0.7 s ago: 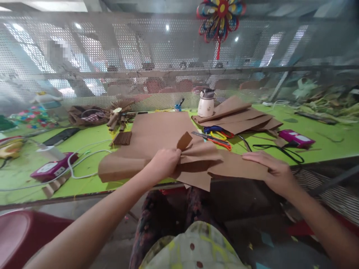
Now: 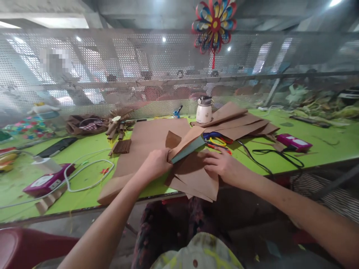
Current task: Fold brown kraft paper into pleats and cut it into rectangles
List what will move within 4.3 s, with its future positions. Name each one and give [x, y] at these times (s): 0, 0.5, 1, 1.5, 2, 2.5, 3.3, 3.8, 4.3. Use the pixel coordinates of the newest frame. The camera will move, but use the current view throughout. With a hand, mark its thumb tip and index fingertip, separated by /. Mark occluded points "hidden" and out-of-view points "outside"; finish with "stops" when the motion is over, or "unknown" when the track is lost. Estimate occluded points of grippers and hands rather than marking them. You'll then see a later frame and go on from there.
small brown paper rectangle: [173, 140] [176, 141] [176, 140] [177, 142] [182, 148] [186, 157] [168, 143] [171, 146] hidden
large brown kraft paper sheet: [150, 148] [151, 149] [151, 148] [150, 149] [153, 151] [157, 152] [159, 161] stops
brown kraft paper offcut: [199, 175] [196, 170] [192, 167] hidden hidden hidden hidden hidden hidden
red-handled scissors: [216, 146] [216, 146] [216, 146] [216, 146] [216, 146] [216, 146] [216, 146] [204, 141] [180, 155]
left hand: [168, 163]/[169, 162] [170, 165]/[174, 160] [170, 163]/[174, 157] [171, 166]/[175, 160] [173, 171]/[178, 166] [187, 195]/[184, 169] [166, 155]/[169, 156] [169, 159]/[174, 151] unknown
right hand: [212, 167]/[206, 170] [210, 169]/[198, 166] [185, 174]/[179, 163] [188, 163]/[185, 154] [190, 177]/[183, 164] unknown

